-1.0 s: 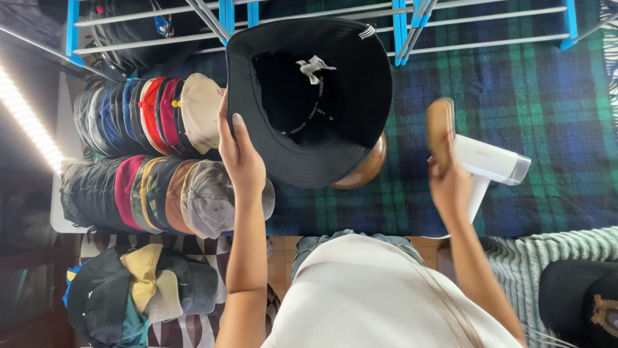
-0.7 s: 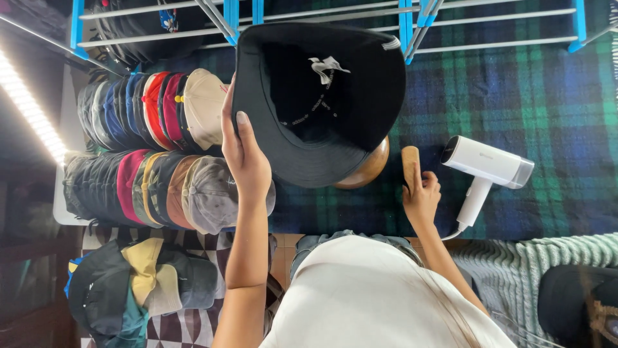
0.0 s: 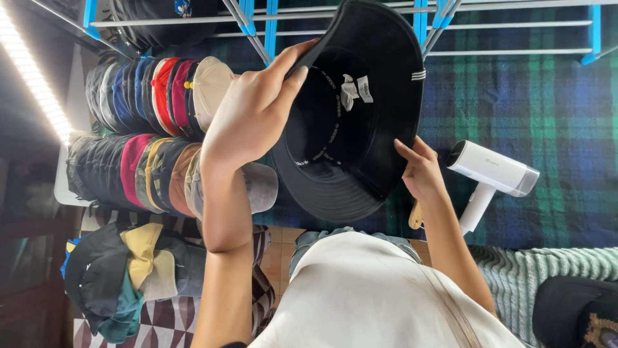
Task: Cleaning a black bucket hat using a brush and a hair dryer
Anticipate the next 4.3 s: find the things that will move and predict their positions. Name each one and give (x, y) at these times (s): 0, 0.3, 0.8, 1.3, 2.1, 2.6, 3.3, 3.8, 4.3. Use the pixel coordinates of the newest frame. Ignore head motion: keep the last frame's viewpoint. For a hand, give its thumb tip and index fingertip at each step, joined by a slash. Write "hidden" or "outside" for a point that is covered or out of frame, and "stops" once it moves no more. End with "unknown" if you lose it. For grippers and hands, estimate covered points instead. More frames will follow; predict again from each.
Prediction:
black bucket hat: (350, 111) (346, 110) (308, 85) (325, 129) (280, 187) (279, 201) (241, 173) (237, 175) (234, 174)
left hand: (300, 70)/(316, 45) (291, 62)/(310, 41) (279, 108)/(264, 51) (312, 154)/(301, 120) (268, 197)/(275, 177) (258, 214)/(258, 204) (206, 161)/(193, 144) (218, 162)/(204, 145) (211, 161)/(197, 145)
right hand: (396, 143)/(395, 128) (397, 145)/(396, 134) (393, 135)/(361, 118) (403, 129)/(415, 70) (319, 218)/(299, 184) (312, 186)/(322, 165) (256, 192)/(269, 151) (246, 169)/(256, 148) (244, 166)/(253, 146)

